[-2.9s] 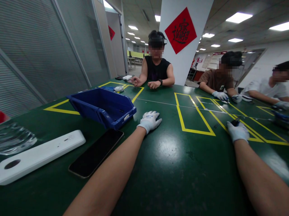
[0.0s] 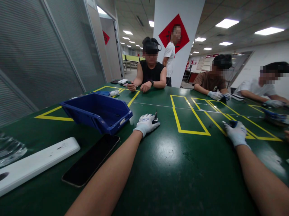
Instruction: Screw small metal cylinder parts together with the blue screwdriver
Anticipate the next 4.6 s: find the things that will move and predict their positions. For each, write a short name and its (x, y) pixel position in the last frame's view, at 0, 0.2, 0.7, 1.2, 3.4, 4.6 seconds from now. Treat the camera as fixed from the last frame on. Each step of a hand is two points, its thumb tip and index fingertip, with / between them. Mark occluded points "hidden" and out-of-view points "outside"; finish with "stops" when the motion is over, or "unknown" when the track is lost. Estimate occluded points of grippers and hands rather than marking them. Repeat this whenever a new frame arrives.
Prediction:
small blue housing: (233, 124) (233, 123) (228, 125) (229, 125) (229, 124) (174, 117)
right hand: (226, 123)/(231, 123) (228, 121)/(232, 122) (222, 126)/(228, 121) (223, 126)/(228, 123) (222, 126)/(228, 123) (172, 121)/(172, 114)

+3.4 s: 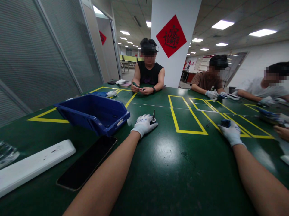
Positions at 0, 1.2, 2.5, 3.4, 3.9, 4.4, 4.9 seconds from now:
small blue housing: (225, 123) (172, 118) (164, 117) stops
left hand: (158, 124)/(153, 118) (158, 122)/(157, 117) (150, 119)/(150, 114) (147, 118)/(150, 115) (150, 119)/(152, 116) (149, 118)/(152, 116) (148, 117)/(150, 117)
right hand: (219, 125)/(224, 123) (169, 121)/(169, 114) (161, 121)/(162, 114) (160, 123)/(162, 115) (161, 120)/(162, 114) (163, 123)/(159, 117) (164, 122)/(161, 117)

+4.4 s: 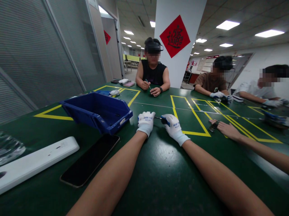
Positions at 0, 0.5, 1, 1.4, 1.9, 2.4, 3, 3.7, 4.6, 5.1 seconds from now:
metal cylinder part with thin shaft: (157, 118) (157, 118) (156, 118) (156, 117) (156, 118) (157, 119) (159, 121) (157, 112) (155, 113) (155, 112)
small blue housing: (165, 121) (166, 119) (169, 118) (171, 115) (166, 118) (165, 119) (164, 121) (155, 116) stops
metal cylinder part with thin shaft: (214, 126) (214, 126) (214, 126) (214, 126) (214, 126) (214, 126) (214, 126) (214, 126) (208, 121) (198, 123)
left hand: (152, 117)/(154, 116) (150, 117)/(152, 116) (150, 117)/(153, 117) (155, 120)/(155, 116) (154, 121)/(154, 115) (155, 122)/(156, 117) (160, 126)/(161, 118) (159, 118)/(155, 114) (157, 117)/(154, 115) (157, 117)/(154, 115)
right hand: (166, 123)/(162, 117) (166, 123)/(163, 117) (165, 120)/(165, 116) (168, 116)/(169, 113) (163, 122)/(164, 112) (165, 123)/(164, 114) (163, 125)/(163, 119) (175, 116)/(181, 107) (202, 120)/(208, 120) (202, 114)/(206, 115)

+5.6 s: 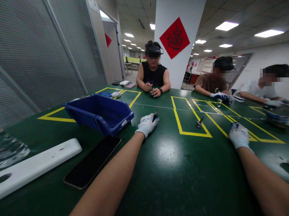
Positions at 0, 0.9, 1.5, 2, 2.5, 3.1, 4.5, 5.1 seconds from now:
short black and metal cylinder: (217, 120) (235, 126) (231, 126) (231, 127) (230, 126) (229, 125) (218, 123) (219, 123)

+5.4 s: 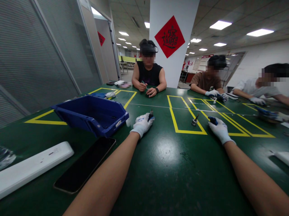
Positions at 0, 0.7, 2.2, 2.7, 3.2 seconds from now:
short black and metal cylinder: (213, 121) (214, 121) (216, 122) (220, 122) hidden
right hand: (210, 122)/(212, 118) (212, 121)/(213, 119) (212, 122)/(216, 121) (214, 122)/(219, 123) unknown

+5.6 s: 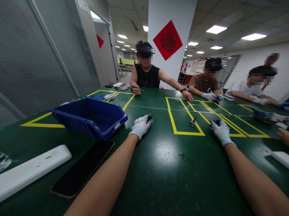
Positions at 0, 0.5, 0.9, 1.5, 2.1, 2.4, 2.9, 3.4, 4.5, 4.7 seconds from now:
metal cylinder part with thin shaft: (150, 116) (150, 116) (150, 115) (150, 115) (150, 116) (152, 117) (153, 114) (154, 112) (155, 110) (156, 110)
small blue housing: (149, 119) (149, 119) (149, 119) (149, 119) (149, 119) (150, 121) (152, 119) (152, 117) (155, 114) (157, 114)
short black and metal cylinder: (217, 123) (217, 123) (217, 123) (217, 123) (214, 117) (168, 128) (172, 122) (174, 123) (182, 126) (182, 126)
left hand: (152, 120)/(149, 117) (152, 121)/(149, 117) (152, 121)/(149, 117) (152, 120)/(149, 117) (153, 121)/(149, 118) (155, 122)/(151, 119) (157, 118)/(155, 119) (158, 118)/(155, 116) (155, 124)/(153, 120) (155, 122)/(153, 120)
right hand: (212, 122)/(215, 122) (213, 122)/(216, 123) (212, 122)/(216, 123) (213, 123)/(217, 123) (208, 118)/(213, 114) (169, 130)/(168, 124) (169, 125)/(169, 118) (172, 126)/(173, 123) (154, 114)/(154, 109) (155, 114)/(155, 110)

